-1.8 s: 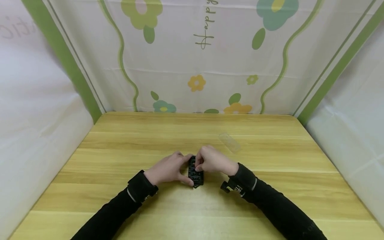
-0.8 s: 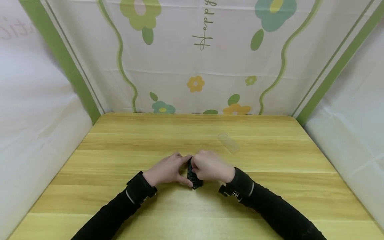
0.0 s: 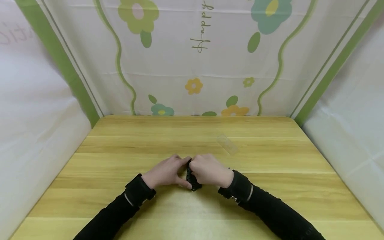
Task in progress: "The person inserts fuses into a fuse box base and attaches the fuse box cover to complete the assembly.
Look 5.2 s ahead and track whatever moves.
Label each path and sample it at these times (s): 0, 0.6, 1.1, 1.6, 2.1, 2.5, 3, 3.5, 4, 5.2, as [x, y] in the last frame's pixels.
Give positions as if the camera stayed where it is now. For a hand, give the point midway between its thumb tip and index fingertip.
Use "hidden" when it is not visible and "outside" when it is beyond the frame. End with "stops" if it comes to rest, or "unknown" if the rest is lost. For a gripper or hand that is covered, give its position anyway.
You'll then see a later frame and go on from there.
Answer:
right hand: [196, 174] [195, 175] [194, 177] [197, 174] [197, 173] [197, 173] [197, 172] [198, 173] [202, 168] [216, 173]

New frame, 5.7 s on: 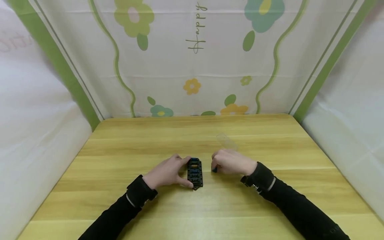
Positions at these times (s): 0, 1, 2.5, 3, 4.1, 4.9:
blue blade fuse: [214, 170] [214, 171] [213, 166] [211, 164] [208, 162] [205, 162]
right hand: [217, 171] [216, 174] [215, 170] [214, 166] [207, 165] [205, 166]

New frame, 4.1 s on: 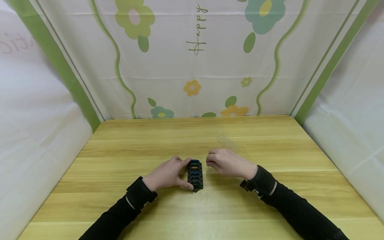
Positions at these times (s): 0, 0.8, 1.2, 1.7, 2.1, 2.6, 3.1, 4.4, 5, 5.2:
blue blade fuse: [208, 164] [206, 164] [204, 165] [203, 168] [201, 170] [199, 172] [197, 175] hidden hidden hidden
right hand: [207, 167] [205, 167] [204, 168] [201, 171] [200, 174] [199, 176] [196, 179] [197, 177] [194, 179] [192, 182]

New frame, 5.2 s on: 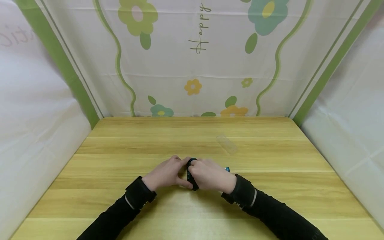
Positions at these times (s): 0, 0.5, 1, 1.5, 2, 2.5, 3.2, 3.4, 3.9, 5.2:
right hand: [192, 181] [193, 181] [192, 182] [191, 182] [192, 184] [192, 182] [197, 177] [197, 176] [197, 174] [197, 179]

